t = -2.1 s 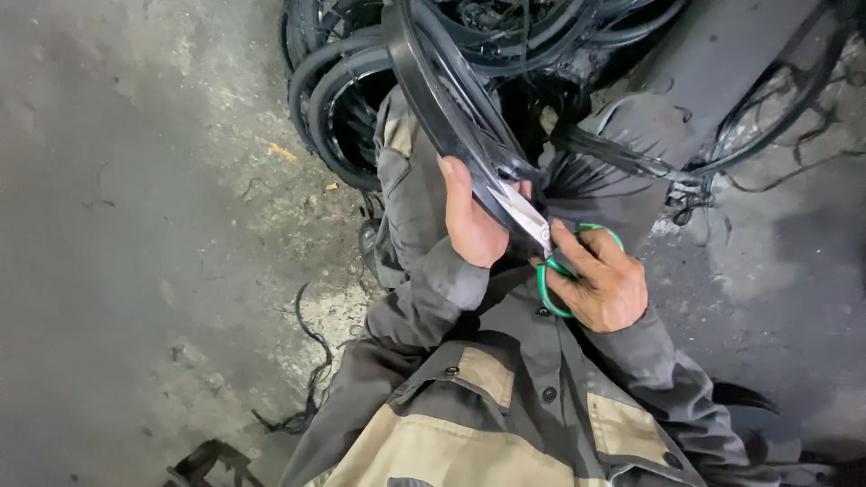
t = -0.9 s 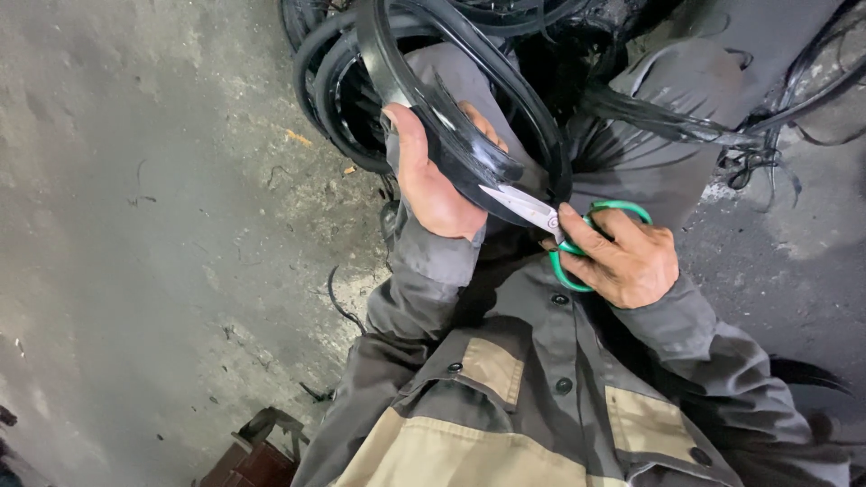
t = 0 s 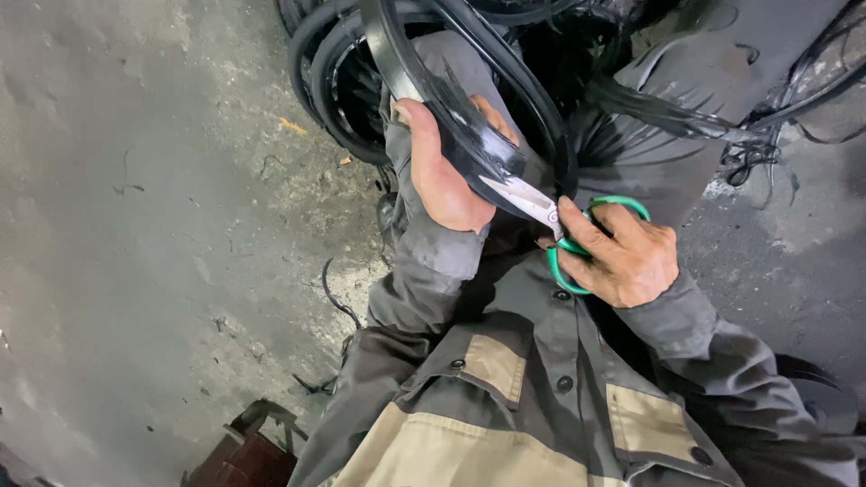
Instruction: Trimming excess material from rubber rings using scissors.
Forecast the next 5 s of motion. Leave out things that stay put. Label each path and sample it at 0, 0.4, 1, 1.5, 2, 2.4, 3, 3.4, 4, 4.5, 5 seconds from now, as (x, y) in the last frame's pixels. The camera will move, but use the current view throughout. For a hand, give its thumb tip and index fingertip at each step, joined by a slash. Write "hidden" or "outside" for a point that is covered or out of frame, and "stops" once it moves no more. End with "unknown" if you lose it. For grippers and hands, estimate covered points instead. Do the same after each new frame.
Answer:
green-handled scissors: (556, 219) (558, 218) (557, 216) (551, 202) (541, 224) (552, 226) (560, 225) (557, 223) (550, 199) (575, 241) (567, 221)
black rubber ring: (449, 108) (450, 110) (450, 107) (464, 104) (446, 113) (434, 100) (436, 98) (440, 99) (464, 91) (449, 105) (456, 106)
left hand: (397, 108)/(473, 116) (404, 114)/(492, 126) (413, 122)/(503, 129) (451, 135)/(502, 102) (357, 76)/(433, 73) (354, 88)/(423, 82) (372, 95)/(436, 87) (383, 98)/(451, 96) (436, 119)/(494, 106) (409, 108)/(471, 100) (414, 123)/(480, 114)
right hand: (553, 243)/(553, 221) (557, 247)/(565, 203) (551, 248)/(562, 201) (547, 241)/(556, 184) (537, 248)/(542, 209) (546, 258)/(558, 207) (560, 262)/(568, 212) (554, 258)/(564, 206) (548, 238)/(555, 185) (570, 276)/(590, 221) (560, 256)/(576, 203)

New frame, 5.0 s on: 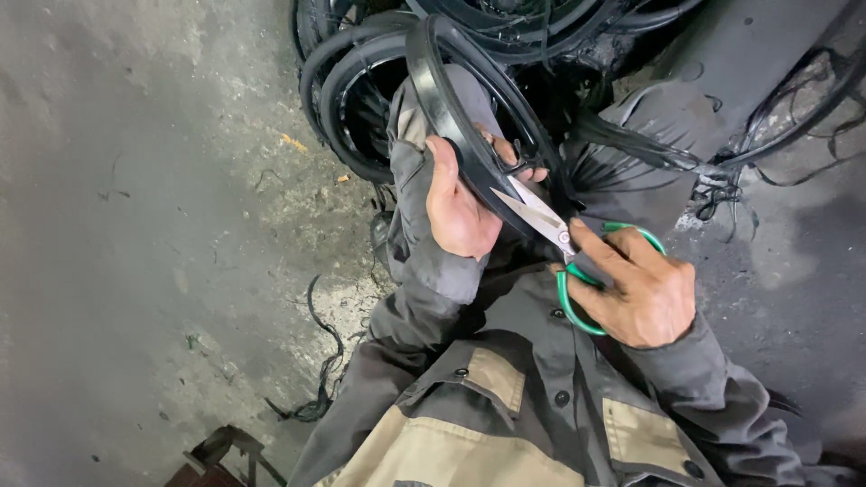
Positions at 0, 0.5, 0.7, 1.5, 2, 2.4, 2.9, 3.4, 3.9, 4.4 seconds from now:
green-handled scissors: (566, 241) (563, 232) (562, 230) (563, 217) (548, 225) (553, 239) (559, 235) (560, 232) (558, 224) (559, 213)
black rubber ring: (467, 130) (468, 129) (468, 127) (477, 122) (468, 139) (450, 123) (452, 116) (461, 111) (473, 115) (481, 113)
left hand: (426, 143)/(488, 139) (428, 146)/(497, 138) (428, 145)/(499, 136) (452, 150)/(522, 145) (392, 90)/(467, 95) (393, 112)/(461, 111) (404, 118)/(471, 118) (423, 126)/(488, 124) (443, 144)/(504, 137) (466, 160)/(522, 155)
right hand: (558, 274)/(575, 224) (563, 271)/(572, 219) (565, 273)/(572, 218) (561, 254)/(571, 203) (543, 258)/(555, 208) (549, 270)/(562, 225) (559, 271)/(567, 223) (555, 270)/(567, 220) (557, 264)/(568, 210) (552, 253)/(569, 197)

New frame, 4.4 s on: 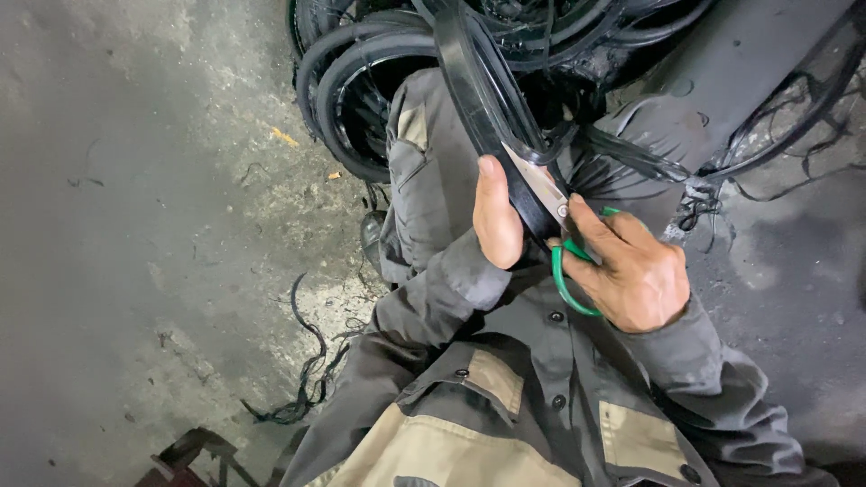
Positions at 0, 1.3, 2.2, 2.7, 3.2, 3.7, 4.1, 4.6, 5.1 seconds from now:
green-handled scissors: (563, 215) (553, 235) (553, 215) (548, 227) (555, 235) (555, 236) (555, 241) (553, 237) (555, 232)
black rubber ring: (487, 115) (454, 112) (476, 110) (470, 131) (451, 110) (446, 111) (446, 111) (447, 106) (460, 111)
left hand: (472, 160)/(525, 158) (401, 117)/(469, 118) (457, 158)/(516, 148) (391, 67)/(466, 74) (386, 100)/(458, 91) (384, 108)/(456, 98) (376, 99)/(448, 93) (389, 106)/(458, 100) (414, 121)/(477, 115)
right hand: (554, 254)/(574, 199) (550, 269)/(561, 220) (548, 254)/(563, 200) (539, 260)/(556, 202) (550, 265)/(548, 256) (551, 267)/(564, 222) stops

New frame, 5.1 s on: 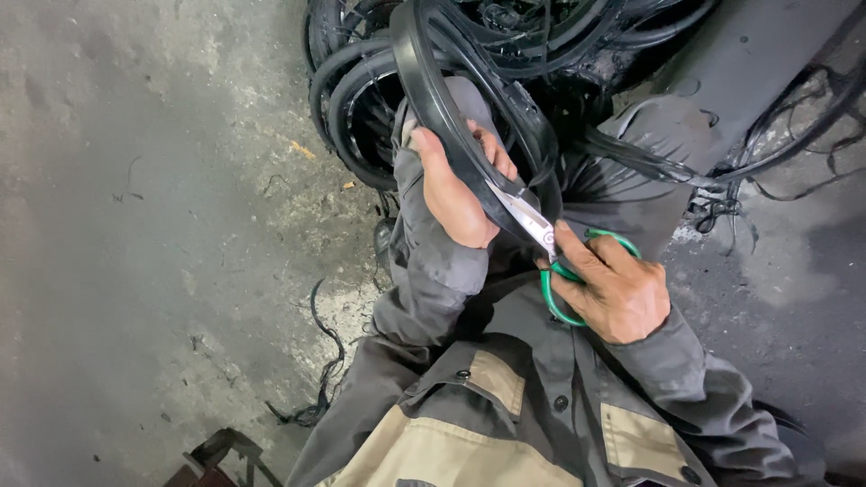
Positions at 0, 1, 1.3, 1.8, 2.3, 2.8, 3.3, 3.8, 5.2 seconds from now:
green-handled scissors: (551, 241) (556, 216) (564, 216) (554, 250) (551, 250) (547, 245) (546, 237) (541, 216) (554, 253)
black rubber ring: (455, 124) (485, 117) (492, 125) (451, 133) (447, 132) (453, 133) (464, 135) (472, 128) (457, 128)
left hand: (410, 135)/(472, 128) (470, 160)/(523, 149) (452, 143)/(500, 133) (387, 114)/(455, 105) (384, 117)/(450, 110) (398, 125)/(462, 118) (426, 143)/(483, 131) (453, 157)/(505, 142) (397, 112)/(461, 123)
right hand: (546, 275)/(558, 226) (550, 253)/(565, 201) (556, 260)/(554, 238) (550, 278)/(563, 234) (547, 281)/(559, 235) (543, 277)/(555, 230) (540, 272)/(553, 222) (538, 252)/(549, 199) (549, 283)/(563, 237)

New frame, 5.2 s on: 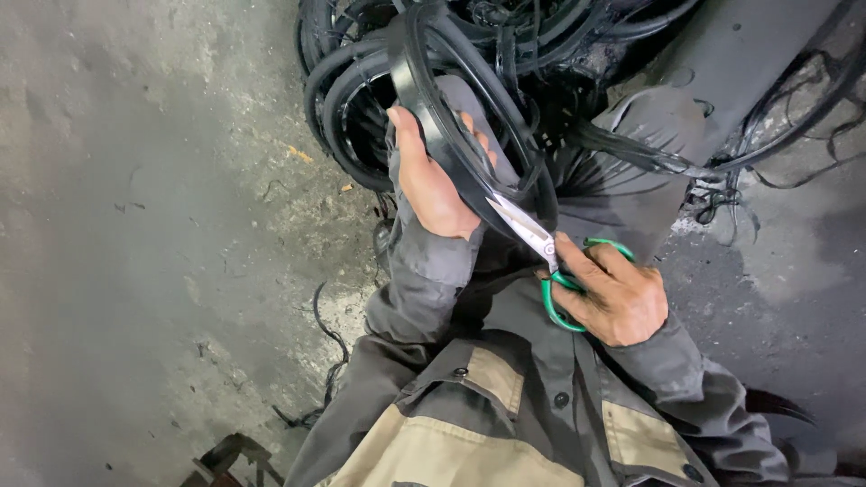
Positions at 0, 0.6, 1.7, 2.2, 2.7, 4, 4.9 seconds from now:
black rubber ring: (449, 127) (454, 128) (459, 153) (457, 131) (463, 131) (467, 148) (451, 133)
left hand: (387, 112)/(453, 121) (404, 125)/(467, 134) (383, 98)/(450, 116) (401, 117)/(465, 117) (408, 125)/(473, 122) (389, 88)/(460, 98) (388, 121)/(453, 112)
right hand: (547, 282)/(560, 235) (541, 278)/(556, 230) (534, 278)/(544, 230) (542, 272)/(555, 231) (546, 278)/(561, 232) (531, 275)/(545, 224) (541, 279)/(553, 232)

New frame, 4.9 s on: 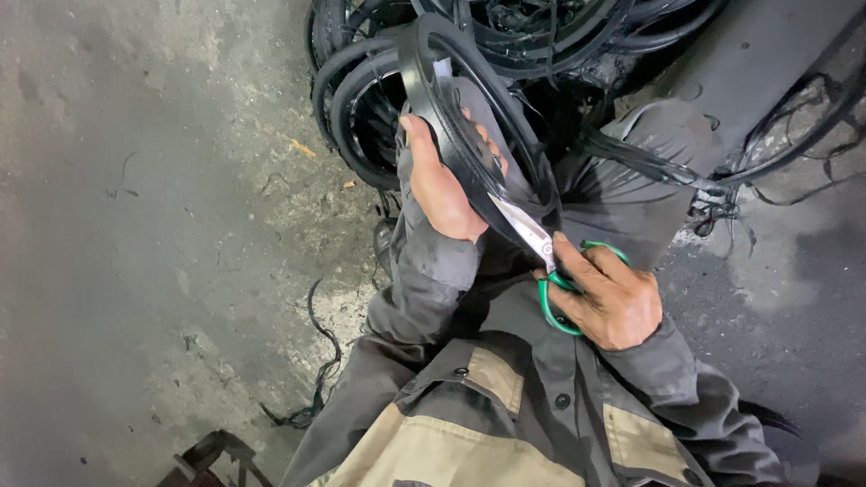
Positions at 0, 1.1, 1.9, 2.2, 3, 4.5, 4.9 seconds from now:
green-handled scissors: (548, 250) (551, 222) (549, 249) (547, 244) (539, 212) (584, 238) (581, 216)
black rubber ring: (460, 135) (483, 137) (462, 142) (464, 142) (488, 137) (511, 148) (517, 141)
left hand: (398, 120)/(463, 115) (417, 123)/(472, 106) (404, 125)/(468, 127) (411, 130)/(471, 129) (462, 178)/(518, 173) (529, 204)/(557, 173) (550, 208)/(570, 180)
right hand: (543, 284)/(558, 238) (540, 261)/(553, 217) (547, 284)/(540, 266) (541, 281)/(556, 231) (536, 252)/(532, 226) (582, 278)/(594, 223) (581, 262)/(588, 205)

